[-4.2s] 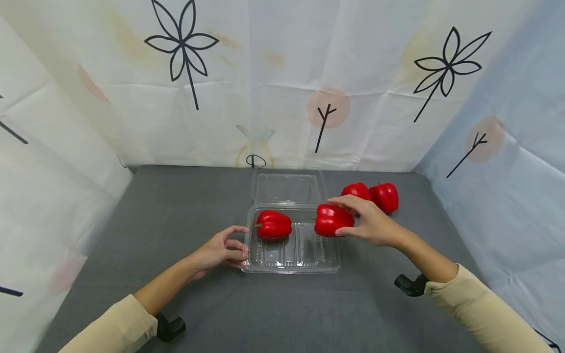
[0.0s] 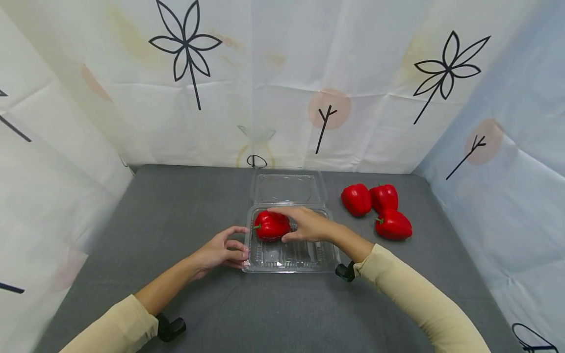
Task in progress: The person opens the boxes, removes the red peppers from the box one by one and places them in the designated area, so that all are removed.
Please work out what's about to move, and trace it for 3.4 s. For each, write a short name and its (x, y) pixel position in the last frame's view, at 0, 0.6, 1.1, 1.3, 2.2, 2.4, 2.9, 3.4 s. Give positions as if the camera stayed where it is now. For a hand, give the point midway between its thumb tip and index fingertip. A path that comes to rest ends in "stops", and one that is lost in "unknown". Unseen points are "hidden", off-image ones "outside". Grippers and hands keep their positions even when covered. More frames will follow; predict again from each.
red bell pepper: (273, 226) (273, 229) (273, 229) (273, 229) (294, 223) (306, 220) (340, 214) (359, 217)
right hand: (274, 226) (271, 227) (270, 228) (271, 228) (296, 223) (308, 220) (343, 214) (362, 217)

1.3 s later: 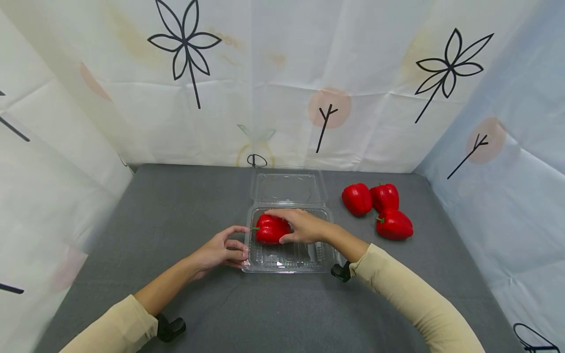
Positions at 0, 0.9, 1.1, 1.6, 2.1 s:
red bell pepper: (274, 228) (295, 223) (307, 219) (341, 214) (359, 217)
right hand: (271, 228) (296, 223) (308, 220) (343, 214) (363, 217)

